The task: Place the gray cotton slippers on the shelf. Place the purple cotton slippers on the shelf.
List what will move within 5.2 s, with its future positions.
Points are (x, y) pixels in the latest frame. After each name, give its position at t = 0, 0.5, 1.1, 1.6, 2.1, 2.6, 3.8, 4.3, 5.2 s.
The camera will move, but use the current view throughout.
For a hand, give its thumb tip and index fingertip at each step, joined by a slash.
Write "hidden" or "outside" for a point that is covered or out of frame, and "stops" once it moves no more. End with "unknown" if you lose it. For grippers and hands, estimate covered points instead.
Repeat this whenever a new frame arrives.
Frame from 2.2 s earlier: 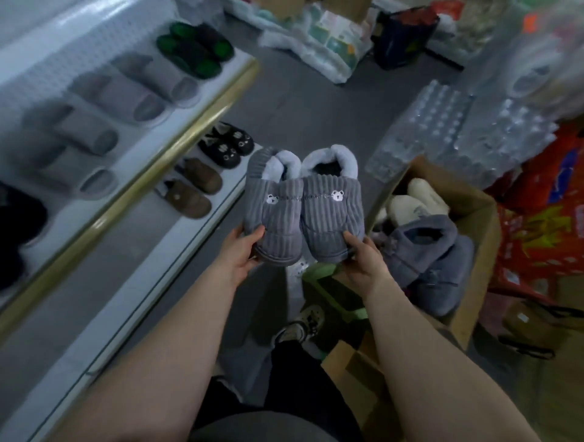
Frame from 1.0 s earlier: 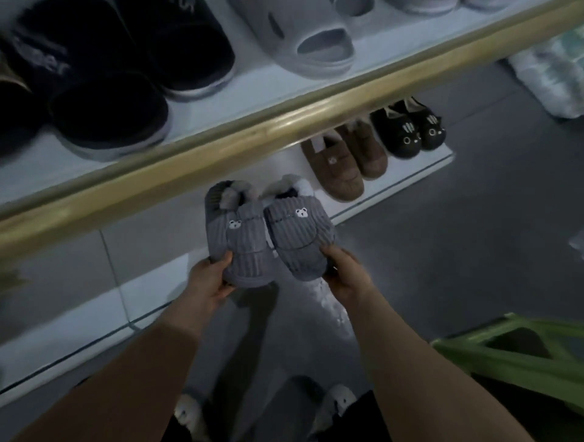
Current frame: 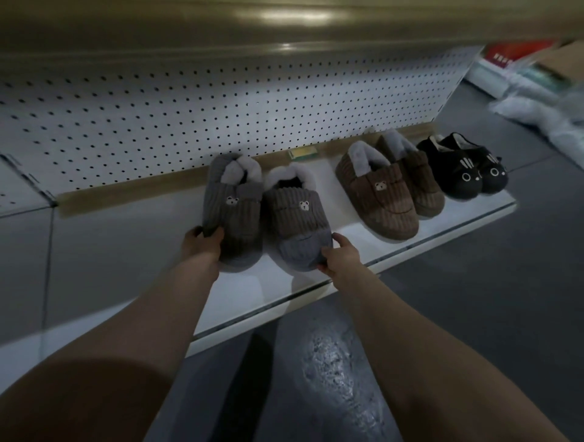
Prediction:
gray ribbed cotton slipper: (234, 211) (232, 211) (231, 227) stops
left hand: (221, 226)/(203, 227) (246, 249)/(229, 256) (327, 258)/(316, 246) unknown
right hand: (325, 252)/(331, 236) (328, 257)/(334, 238) (397, 260)/(392, 243) unknown

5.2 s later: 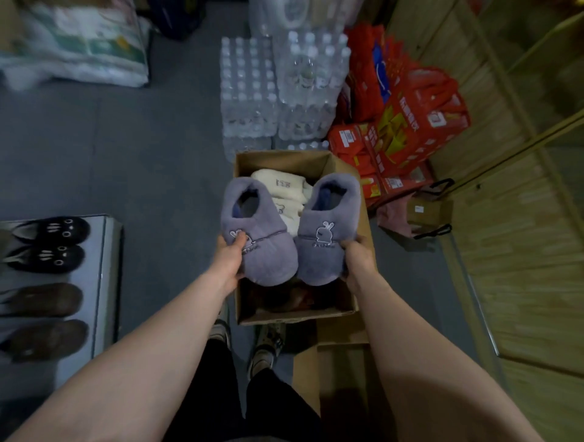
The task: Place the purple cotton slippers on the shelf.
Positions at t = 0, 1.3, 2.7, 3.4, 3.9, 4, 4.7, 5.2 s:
purple cotton slipper: (258, 232) outside outside outside outside outside outside outside
purple cotton slipper: (327, 230) (191, 350) outside outside outside outside outside outside
left hand: (246, 228)/(244, 226) outside/(64, 438) outside outside outside outside outside outside
right hand: (339, 244)/(345, 235) (180, 434)/(208, 380) outside outside outside outside outside outside

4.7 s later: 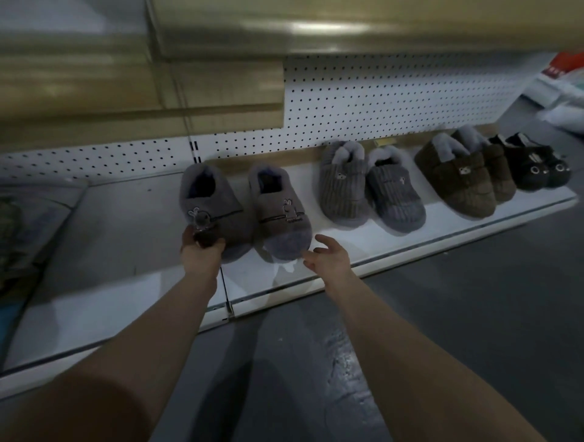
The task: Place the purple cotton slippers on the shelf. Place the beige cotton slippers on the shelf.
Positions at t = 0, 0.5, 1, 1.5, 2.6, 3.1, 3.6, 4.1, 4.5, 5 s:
purple cotton slipper: (214, 210) (228, 228) stops
left hand: (222, 243)/(201, 227) (300, 267)/(290, 254) unknown
right hand: (301, 255)/(311, 242) (367, 274)/(368, 254) unknown

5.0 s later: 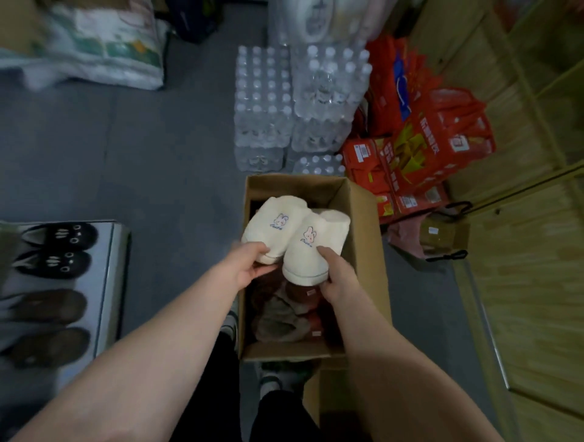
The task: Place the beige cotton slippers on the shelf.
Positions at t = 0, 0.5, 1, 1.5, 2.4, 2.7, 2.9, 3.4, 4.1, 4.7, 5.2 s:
beige bunny cotton slipper: (274, 226) (178, 271) outside hidden hidden hidden hidden hidden hidden hidden hidden
beige bunny cotton slipper: (313, 244) (256, 243) outside hidden hidden hidden hidden hidden hidden hidden hidden
left hand: (270, 253)/(263, 242) (209, 323)/(184, 294) outside unknown
right hand: (313, 246)/(322, 250) (258, 296)/(261, 259) outside unknown

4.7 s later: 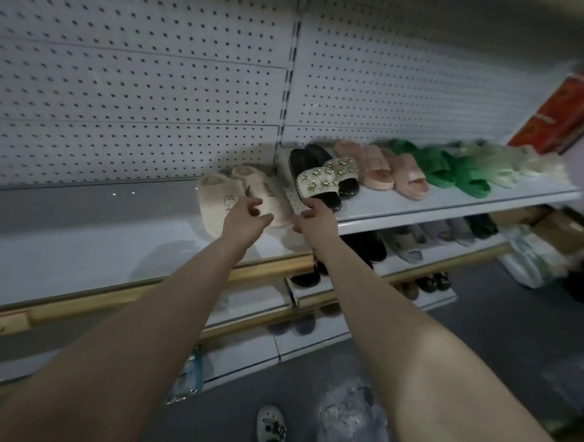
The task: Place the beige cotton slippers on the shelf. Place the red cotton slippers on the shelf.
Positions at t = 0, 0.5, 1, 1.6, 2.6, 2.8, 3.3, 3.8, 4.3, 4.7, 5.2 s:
left hand: (273, 214)/(261, 201) (393, 233)/(387, 218) outside/(580, 280) outside outside outside outside outside outside outside outside
right hand: (294, 216)/(303, 202) (413, 244)/(418, 231) outside outside outside outside outside outside outside outside outside

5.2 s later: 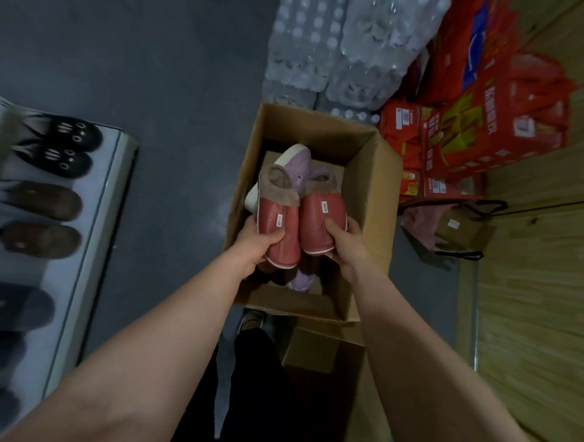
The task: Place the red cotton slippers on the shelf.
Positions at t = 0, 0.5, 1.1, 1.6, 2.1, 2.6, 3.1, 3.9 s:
red fur-lined cotton slipper: (278, 219) (202, 215) outside outside hidden hidden hidden hidden
red fur-lined cotton slipper: (322, 214) (277, 194) (74, 435) outside hidden hidden hidden hidden
left hand: (288, 229)/(272, 213) (202, 230)/(192, 202) outside outside outside unknown
right hand: (323, 221)/(336, 216) (289, 217)/(310, 197) outside/(186, 373) outside outside unknown

